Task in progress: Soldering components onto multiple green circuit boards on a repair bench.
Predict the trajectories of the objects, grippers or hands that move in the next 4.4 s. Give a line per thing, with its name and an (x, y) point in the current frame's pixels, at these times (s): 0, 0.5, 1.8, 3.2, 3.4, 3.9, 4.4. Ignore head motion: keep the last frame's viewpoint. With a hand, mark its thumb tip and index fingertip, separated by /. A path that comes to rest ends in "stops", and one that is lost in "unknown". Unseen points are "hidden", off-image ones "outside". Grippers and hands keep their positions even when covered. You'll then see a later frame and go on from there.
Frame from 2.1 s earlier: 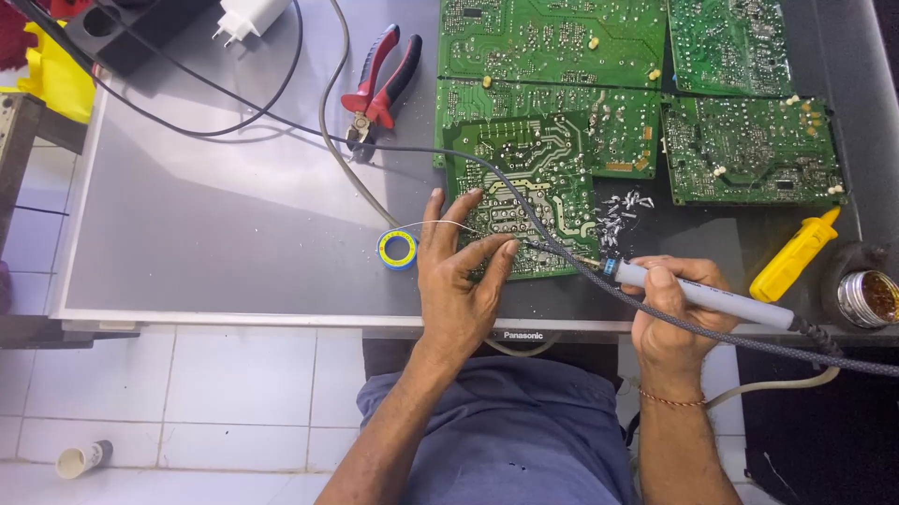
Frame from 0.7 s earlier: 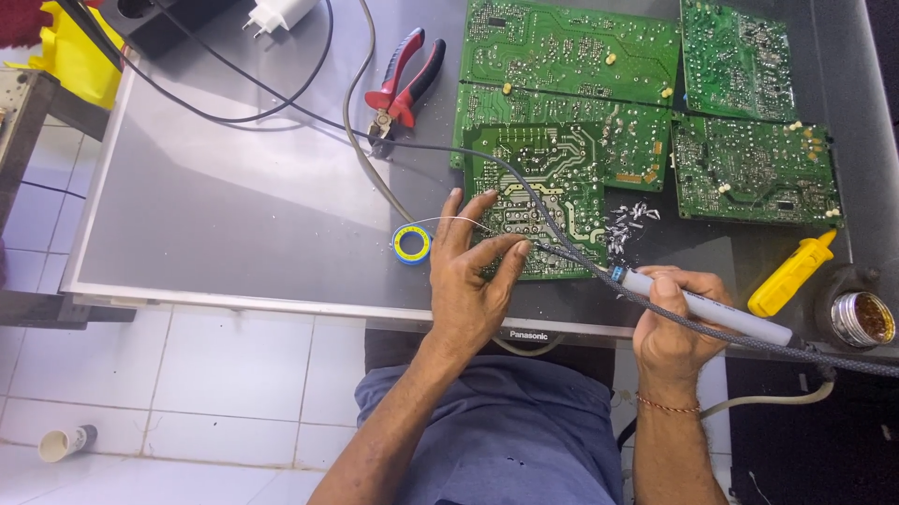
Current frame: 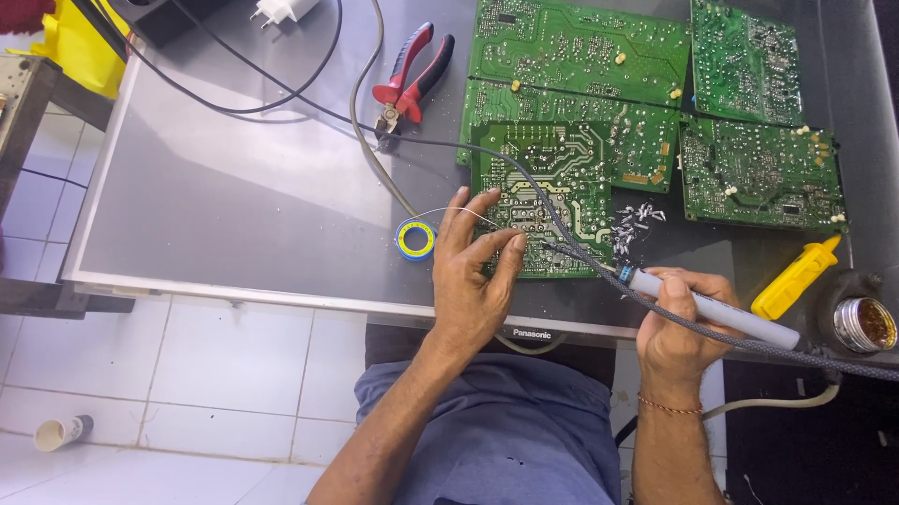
left hand: (520, 239)/(525, 234) (520, 239)/(525, 234) (533, 244)/(534, 240) stops

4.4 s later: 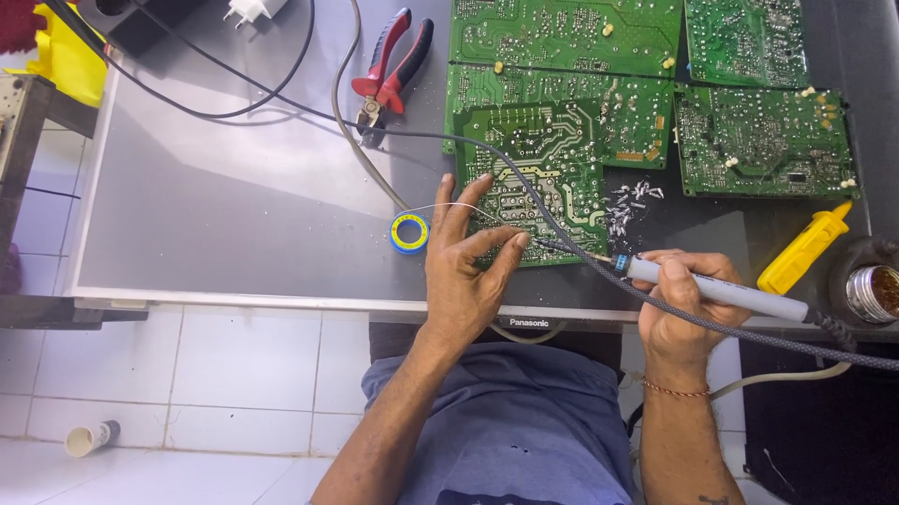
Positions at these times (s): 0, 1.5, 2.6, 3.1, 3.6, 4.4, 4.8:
grey soldering iron: (692, 283) (693, 282) (687, 268) (705, 239) (704, 207) (692, 220) (693, 198)
thin silver solder wire: (461, 205) (455, 203) (421, 188) (423, 185) (440, 168) (432, 155) (424, 156)
left hand: (523, 236)/(525, 232) (512, 235)/(516, 235) (475, 217)/(476, 211) (479, 212)/(482, 211) (496, 190)/(499, 184) (492, 174)/(494, 170) (480, 171)/(483, 167)
right hand: (670, 263)/(674, 267) (670, 264)/(671, 266) (663, 259)/(669, 252) (683, 225)/(690, 230) (680, 193)/(681, 195) (667, 205)/(668, 206) (669, 181)/(669, 187)

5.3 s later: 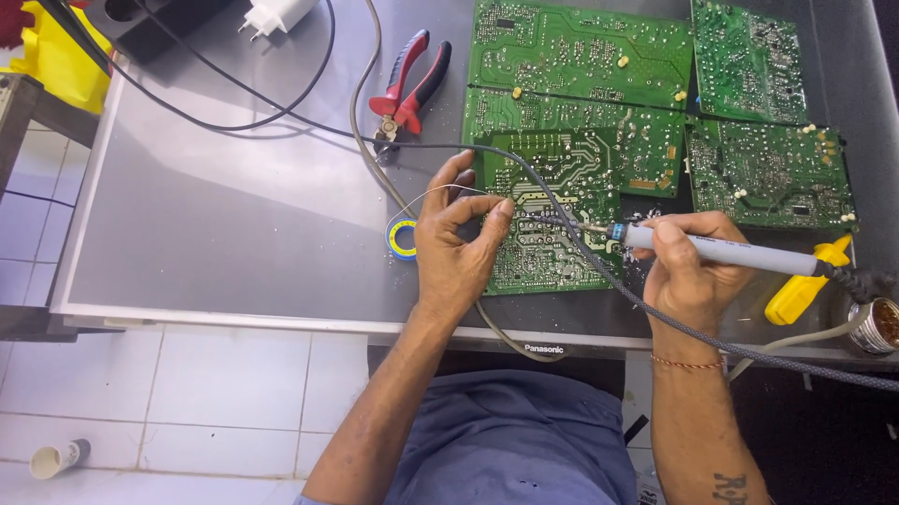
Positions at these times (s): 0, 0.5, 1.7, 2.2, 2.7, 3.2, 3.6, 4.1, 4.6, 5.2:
grey soldering iron: (691, 247) (681, 249) (674, 266) (675, 267) (676, 266) (680, 268) (749, 293) (851, 258) outside (848, 169)
thin silver solder wire: (447, 185) (447, 187) (441, 189) (442, 190) (443, 190) (441, 189) (438, 189) (441, 187) (442, 185) (457, 163)
left hand: (508, 206)/(508, 201) (509, 208)/(509, 203) (509, 209)/(508, 209) (509, 209)/(511, 210) (510, 209)/(510, 210) (508, 209)/(510, 210) (505, 207)/(505, 208) (503, 203)/(501, 205) (505, 204)/(505, 201) (519, 177)/(520, 174)
right hand: (666, 229)/(664, 229) (651, 230)/(657, 233) (638, 243)/(647, 243) (639, 242)/(651, 244) (637, 243)/(649, 243) (642, 243)/(655, 243) (720, 275)/(727, 271) unknown

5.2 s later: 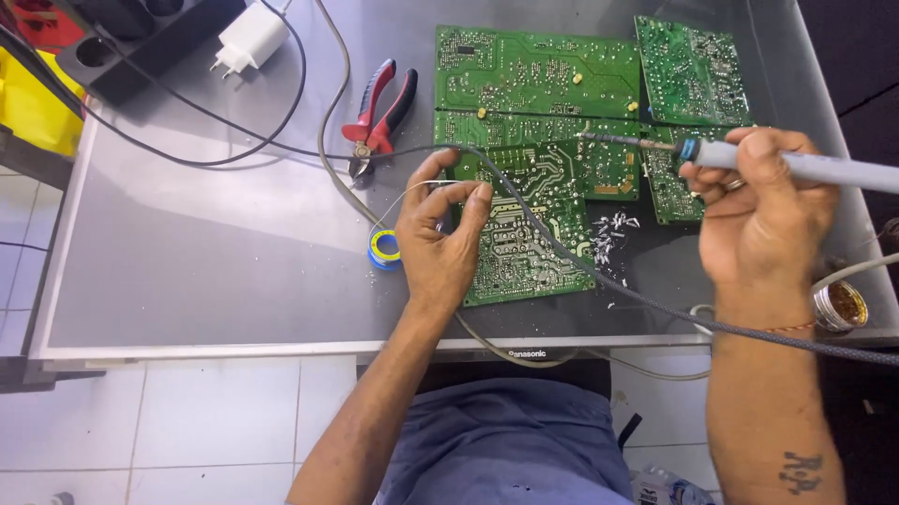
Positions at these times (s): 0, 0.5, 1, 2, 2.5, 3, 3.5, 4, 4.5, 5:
grey soldering iron: (773, 163) (723, 221) (713, 238) (692, 260) (695, 258) (701, 275) (695, 281) (694, 277) (689, 279) (686, 278)
thin silver solder wire: (426, 181) (447, 181) (465, 194) (466, 200) (467, 205) (476, 210) (484, 213) stops
left hand: (484, 190)/(485, 187) (504, 190)/(499, 196) (529, 202)/(525, 207) (533, 210)/(537, 210) (541, 208)/(540, 213) (545, 214)/(543, 220) (555, 221)/(549, 224) stops
right hand: (749, 136)/(742, 142) (702, 203)/(701, 208) (695, 222)/(688, 227) (673, 240)/(671, 243) (678, 242)/(674, 243) (688, 254)/(678, 258) (676, 256)/(673, 263) (671, 256)/(670, 262) (666, 255)/(665, 261) (662, 253)/(662, 259)

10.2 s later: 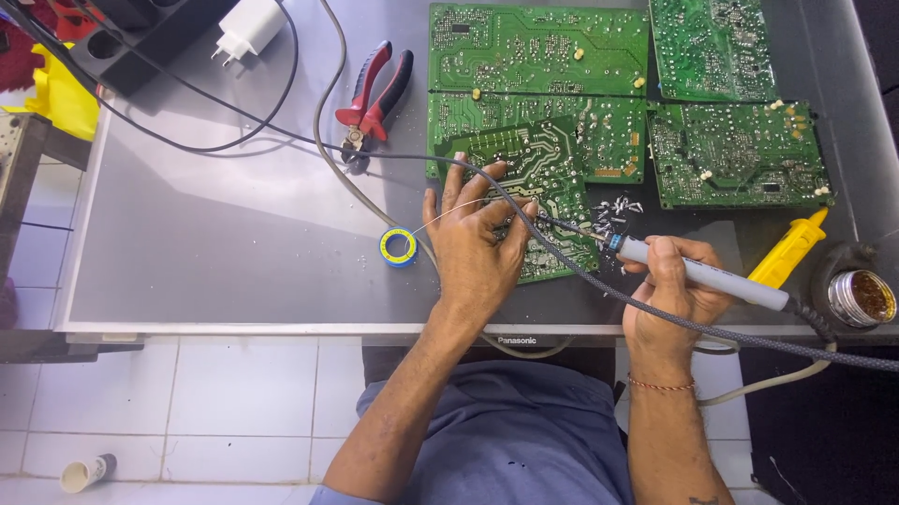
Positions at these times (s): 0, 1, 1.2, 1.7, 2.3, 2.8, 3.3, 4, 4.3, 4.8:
left hand: (535, 208)/(532, 208) (530, 207)/(528, 207) (530, 207)/(528, 207) (526, 222)/(529, 222) (535, 222)/(531, 229) (534, 221)/(530, 231) (536, 221)/(532, 231) (537, 221)/(533, 219) stops

